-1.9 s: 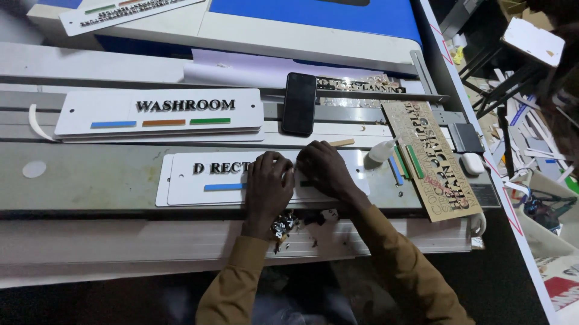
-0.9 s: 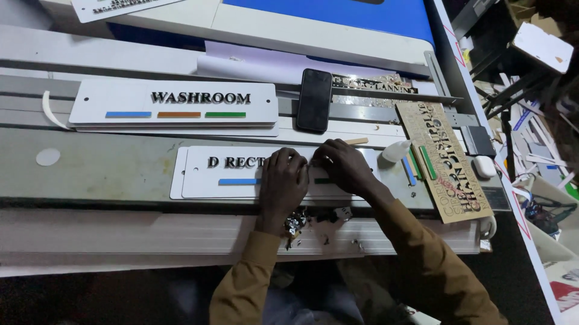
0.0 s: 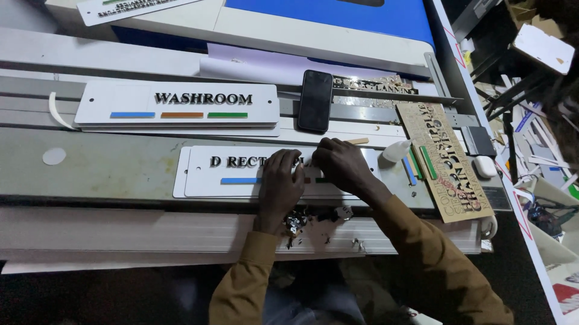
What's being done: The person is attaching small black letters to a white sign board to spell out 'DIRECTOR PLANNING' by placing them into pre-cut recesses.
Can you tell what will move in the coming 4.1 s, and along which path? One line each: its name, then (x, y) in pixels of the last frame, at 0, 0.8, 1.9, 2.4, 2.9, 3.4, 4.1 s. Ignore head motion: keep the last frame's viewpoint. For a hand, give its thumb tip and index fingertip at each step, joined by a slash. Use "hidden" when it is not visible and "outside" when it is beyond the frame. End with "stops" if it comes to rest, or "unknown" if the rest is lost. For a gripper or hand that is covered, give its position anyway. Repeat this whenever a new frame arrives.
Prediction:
right hand: (317, 161)/(318, 161) (323, 166)/(324, 159) (310, 203)/(312, 190) (303, 209)/(303, 200) (331, 163)/(327, 162) (325, 161)/(329, 163) (326, 160)/(329, 163)

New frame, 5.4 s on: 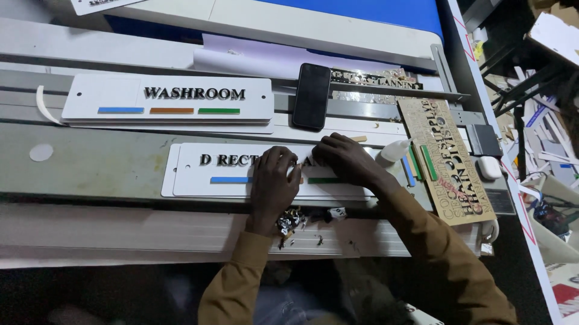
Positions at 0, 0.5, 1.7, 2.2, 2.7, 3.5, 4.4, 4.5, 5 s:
left hand: (298, 165)/(296, 162) (298, 166)/(295, 163) (298, 166)/(296, 163) (299, 166)/(296, 163) (299, 167)/(297, 165) (287, 157)/(293, 155) (312, 167)/(313, 162) stops
right hand: (319, 158)/(320, 160) (321, 157)/(322, 160) (327, 161)/(322, 156) (326, 159)/(324, 155) (325, 157)/(325, 145) (293, 211)/(295, 199) (334, 158)/(330, 161) (335, 157)/(334, 163) (330, 158)/(334, 164)

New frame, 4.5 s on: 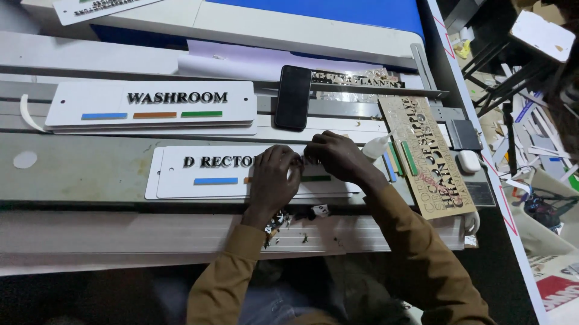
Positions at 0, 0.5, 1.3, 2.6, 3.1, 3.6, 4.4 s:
left hand: (295, 168)/(297, 159) (296, 168)/(298, 159) (296, 168)/(297, 158) (295, 170)/(297, 159) (298, 167)/(298, 161) (301, 168)/(299, 161) (271, 149)/(283, 147)
right hand: (317, 155)/(316, 161) (313, 156)/(316, 162) (312, 156)/(315, 161) (314, 158)/(313, 161) (321, 154)/(319, 159) (316, 144)/(315, 145) (281, 211)/(283, 191)

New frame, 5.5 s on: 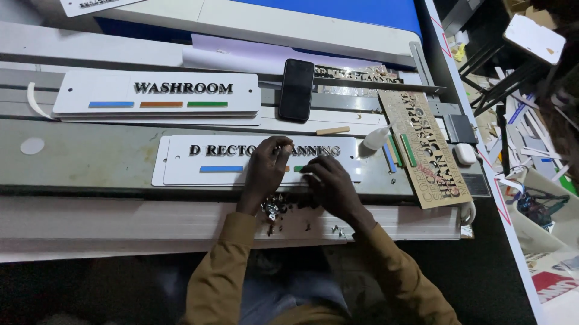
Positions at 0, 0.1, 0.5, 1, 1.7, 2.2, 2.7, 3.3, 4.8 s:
left hand: (288, 146)/(293, 143) (295, 150)/(296, 149) (302, 155)/(299, 153) stops
right hand: (308, 177)/(304, 173) (331, 156)/(327, 152) (336, 149)/(330, 149) (333, 148)/(330, 149) (333, 148)/(330, 149) (332, 149)/(327, 148) (334, 148)/(330, 146) (334, 148)/(325, 143) (344, 137)/(342, 136)

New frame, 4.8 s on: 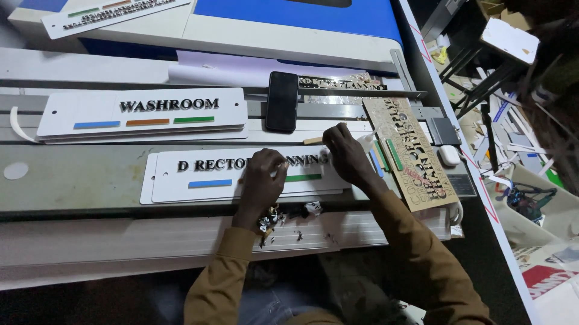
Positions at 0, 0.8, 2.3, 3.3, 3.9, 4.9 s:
left hand: (285, 163)/(285, 164) (270, 152)/(276, 150) (278, 160)/(279, 160) (289, 163)/(292, 160) (314, 173)/(322, 165) (318, 165)/(321, 164)
right hand: (329, 144)/(327, 143) (273, 208)/(274, 205) (336, 158)/(331, 156) (339, 163)/(335, 160) stops

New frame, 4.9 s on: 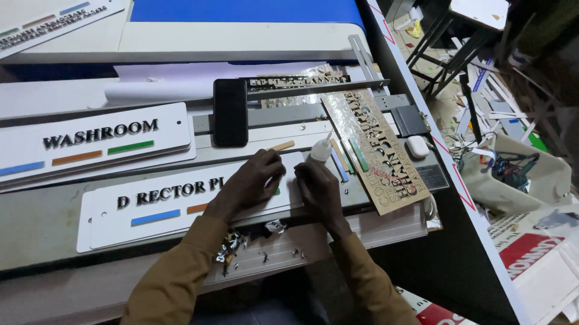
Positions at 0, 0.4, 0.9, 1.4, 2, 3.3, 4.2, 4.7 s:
left hand: (278, 179)/(281, 176) (282, 174)/(281, 174) (277, 165)/(280, 164) (281, 160)/(281, 159) (275, 205)/(277, 207) (278, 167)/(280, 164) (278, 164)/(280, 164) (281, 157)/(280, 158)

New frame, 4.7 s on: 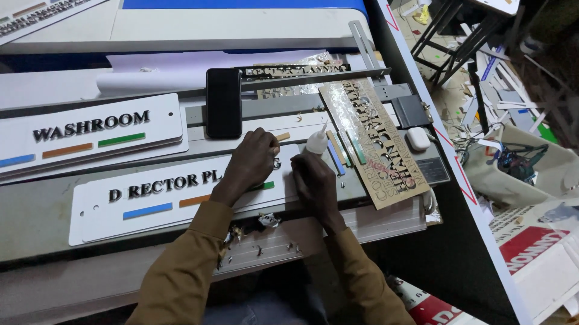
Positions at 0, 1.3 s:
left hand: (276, 149)/(275, 150) (221, 213)/(231, 215)

